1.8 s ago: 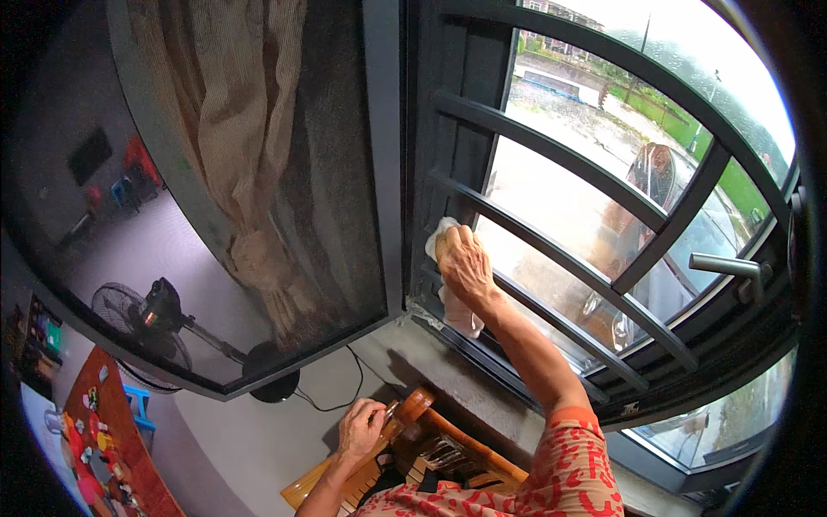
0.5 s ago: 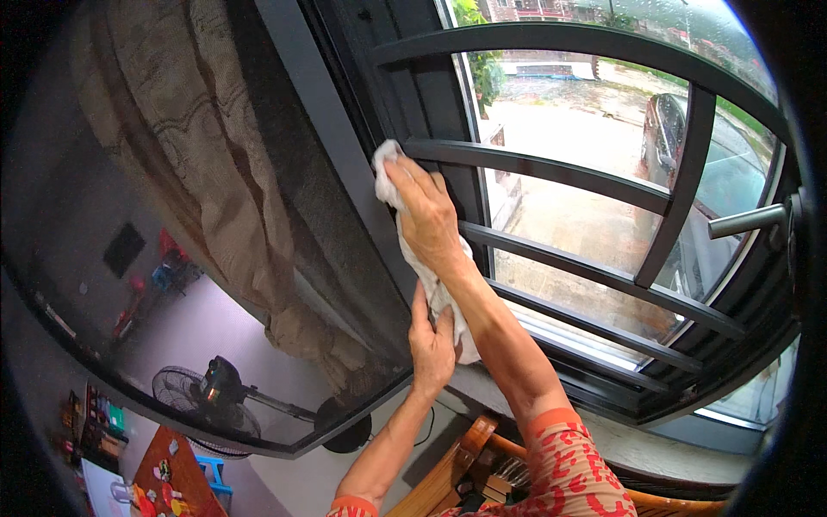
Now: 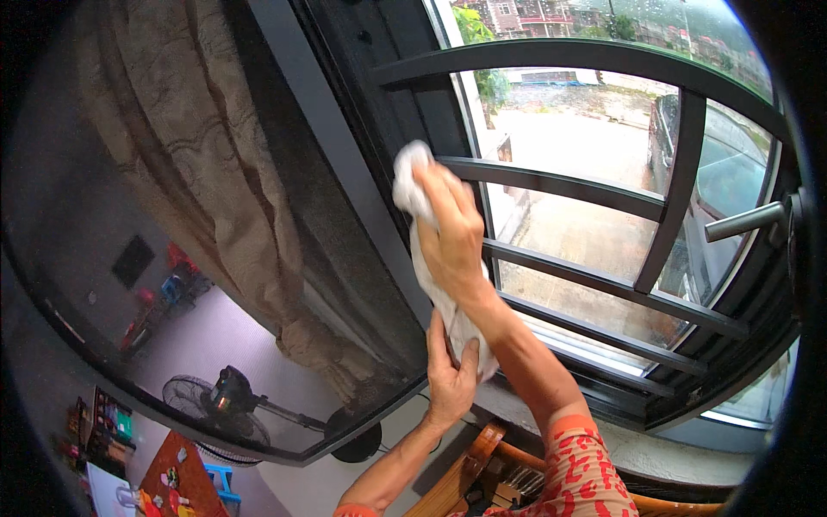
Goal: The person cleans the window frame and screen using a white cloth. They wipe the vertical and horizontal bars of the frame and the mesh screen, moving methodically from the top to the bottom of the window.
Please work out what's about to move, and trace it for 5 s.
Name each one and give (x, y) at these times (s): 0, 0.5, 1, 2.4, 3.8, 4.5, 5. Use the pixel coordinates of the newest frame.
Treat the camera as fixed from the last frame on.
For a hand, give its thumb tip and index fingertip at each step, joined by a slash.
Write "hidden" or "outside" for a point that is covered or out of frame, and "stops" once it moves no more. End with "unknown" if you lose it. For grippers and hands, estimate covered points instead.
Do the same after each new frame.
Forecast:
white cloth: (432, 258) (433, 249) (440, 260) (446, 328) (460, 311) (518, 317) (550, 335)
left hand: (472, 341)/(443, 308) (468, 328)/(452, 295) (436, 323)/(419, 291) (413, 317)/(406, 281) (418, 329)/(419, 295) (440, 355)/(432, 321) (444, 416)/(436, 389)
right hand: (429, 212)/(417, 175) (415, 195)/(391, 165) (444, 244)/(424, 213) (444, 300)/(439, 274) (456, 300)/(453, 277) (512, 316)/(506, 290) (538, 323)/(535, 302)

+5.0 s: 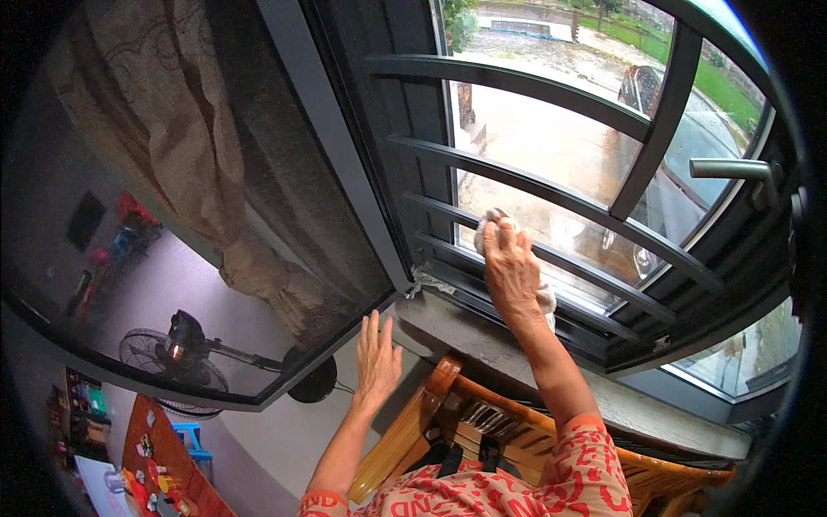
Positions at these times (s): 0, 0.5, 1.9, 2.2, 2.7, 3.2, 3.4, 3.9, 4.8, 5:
white cloth: (509, 261) (441, 230) (581, 296) (523, 265) (435, 234) (532, 265) (577, 294) (647, 338) (564, 360) (539, 377)
left hand: (397, 348)/(388, 318) (389, 363)/(384, 338) (456, 412)/(456, 391) (441, 412)/(440, 392) (408, 411)/(406, 393) (440, 410)/(440, 391) (460, 415)/(462, 395) (499, 425)/(503, 405) (561, 370)/(567, 348) (540, 367)/(538, 349)
right hand: (496, 247)/(493, 224) (411, 214)/(416, 201) (572, 280)/(573, 255) (511, 255)/(504, 229) (411, 215)/(405, 196) (517, 253)/(512, 228) (568, 278)/(564, 253) (646, 328)/(650, 300) (567, 371)/(574, 342) (545, 388)/(546, 356)

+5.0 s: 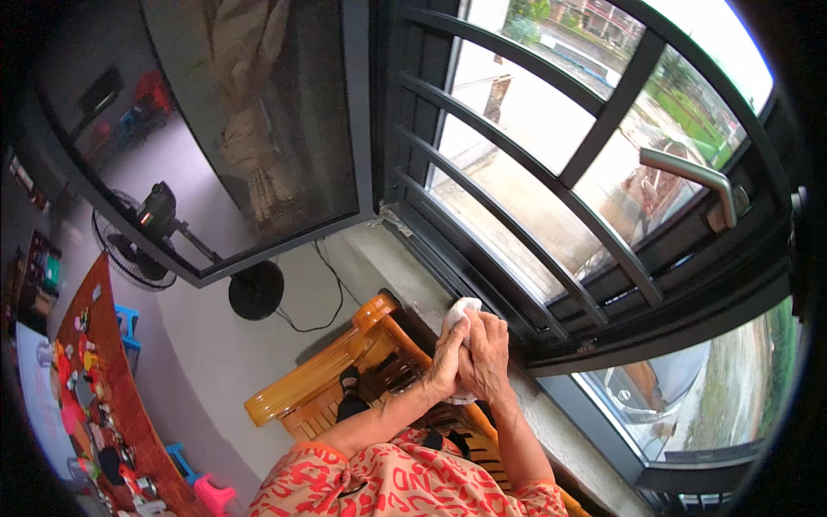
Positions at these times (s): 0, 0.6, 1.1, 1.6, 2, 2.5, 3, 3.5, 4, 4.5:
white cloth: (459, 328) (407, 286) (387, 231) (374, 142) (376, 187) (374, 161) (373, 153) (364, 184) (376, 225) (373, 222)
left hand: (462, 318)/(468, 306) (400, 272)/(405, 259) (350, 257)/(345, 238) (323, 270)/(315, 251) (332, 272)/(329, 253) (320, 272)/(316, 254) (333, 263)/(329, 245) (329, 275)/(327, 258) (319, 282)/(319, 266) (316, 284)/(316, 268)
right hand: (461, 341)/(471, 308) (410, 284)/(410, 252) (390, 234)/(395, 195) (375, 151)/(381, 121) (375, 191)/(382, 170) (380, 153)/(389, 134) (372, 165)/(379, 140) (369, 182)/(381, 163) (382, 218)/(389, 204) (378, 213)/(384, 199)

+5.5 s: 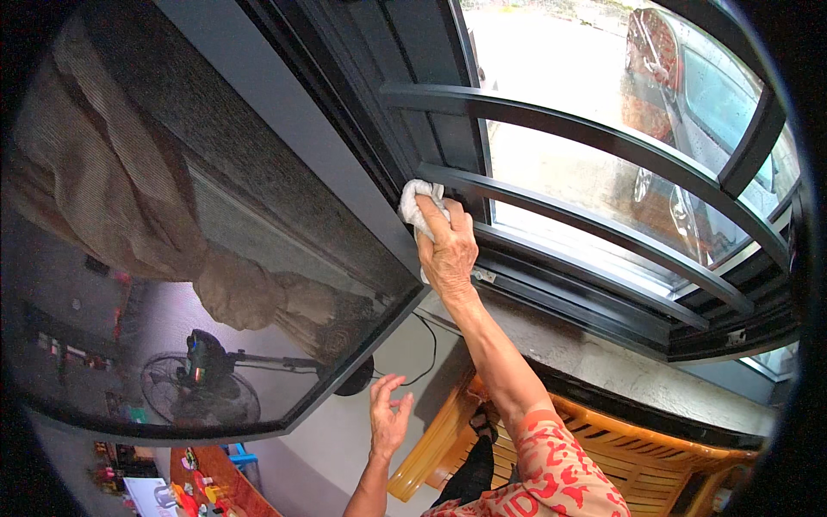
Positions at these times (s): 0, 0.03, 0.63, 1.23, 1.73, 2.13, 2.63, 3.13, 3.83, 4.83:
white cloth: (420, 217) (419, 217) (406, 187) (401, 163) (411, 211) (399, 194) (412, 226) (406, 215) (401, 219) (381, 215)
left hand: (410, 396)/(404, 378) (410, 396)/(404, 378) (410, 396)/(403, 377) (409, 400)/(402, 382) (418, 400)/(412, 382) (414, 403)/(407, 385) (417, 400)/(412, 382) (423, 399)/(417, 381) (434, 408)/(429, 390) (435, 410)/(431, 392)
right hand: (426, 228)/(421, 198) (425, 228)/(418, 198) (413, 203)/(410, 162) (408, 177)/(407, 132) (416, 225)/(409, 191) (404, 210)/(394, 164) (413, 233)/(410, 201) (408, 228)/(405, 192) (401, 213)/(396, 179) (387, 213)/(381, 171)

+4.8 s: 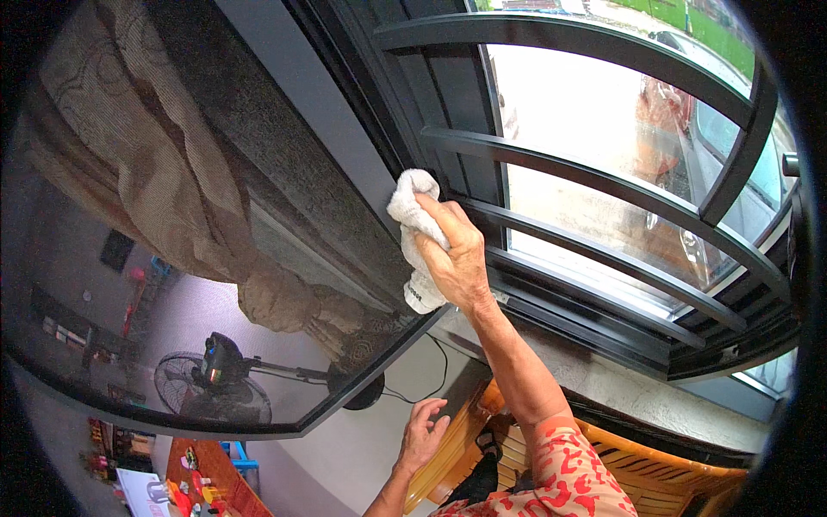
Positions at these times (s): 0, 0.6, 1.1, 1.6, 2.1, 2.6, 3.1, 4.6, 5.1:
white cloth: (416, 238) (443, 290) (441, 276) (457, 319) (441, 284) (443, 290) (436, 281) (480, 244) (505, 264)
left hand: (448, 419)/(445, 402) (447, 428)/(445, 410) (453, 431)/(449, 415) (473, 445)/(469, 432) (474, 438)/(471, 425) (479, 438)/(474, 426) (483, 440)/(477, 428) (489, 444)/(485, 431) (499, 446)/(495, 432)
right hand: (422, 237)/(419, 200) (444, 286)/(448, 260) (444, 274)/(443, 247) (459, 298)/(457, 285) (440, 289)/(447, 266) (448, 300)/(441, 285) (448, 290)/(426, 277) (485, 251)/(483, 242) (508, 275)/(507, 258)

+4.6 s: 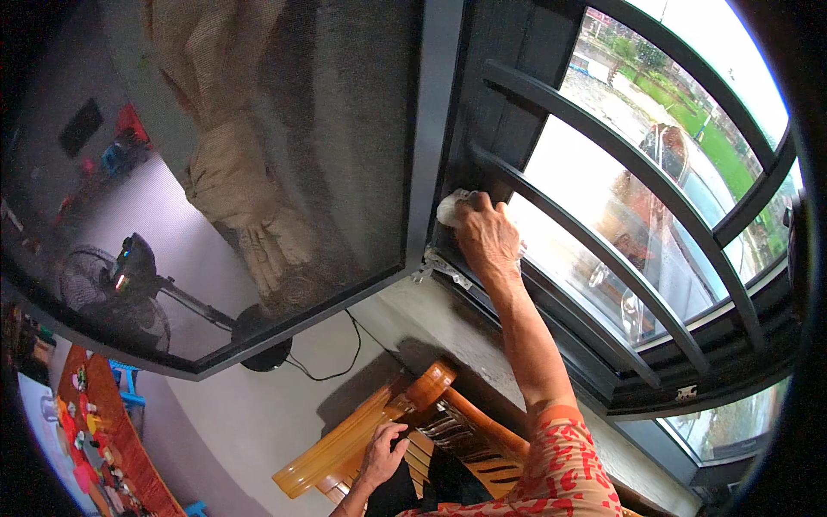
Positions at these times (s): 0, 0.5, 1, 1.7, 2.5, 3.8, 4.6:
white cloth: (463, 216) (487, 242) (472, 227) (498, 246) (507, 256) (554, 304) (603, 348)
left hand: (408, 442)/(405, 425) (421, 445)/(418, 429) (422, 448)/(418, 432) (444, 461)/(442, 446) (453, 459)/(450, 445) (467, 451)/(470, 436) (465, 456)/(476, 440)
right hand: (466, 224)/(467, 215) (487, 256)/(491, 237) (476, 238)/(475, 219) (483, 243)/(497, 227) (510, 267)/(508, 239) (548, 305)/(558, 286) (596, 350)/(616, 330)

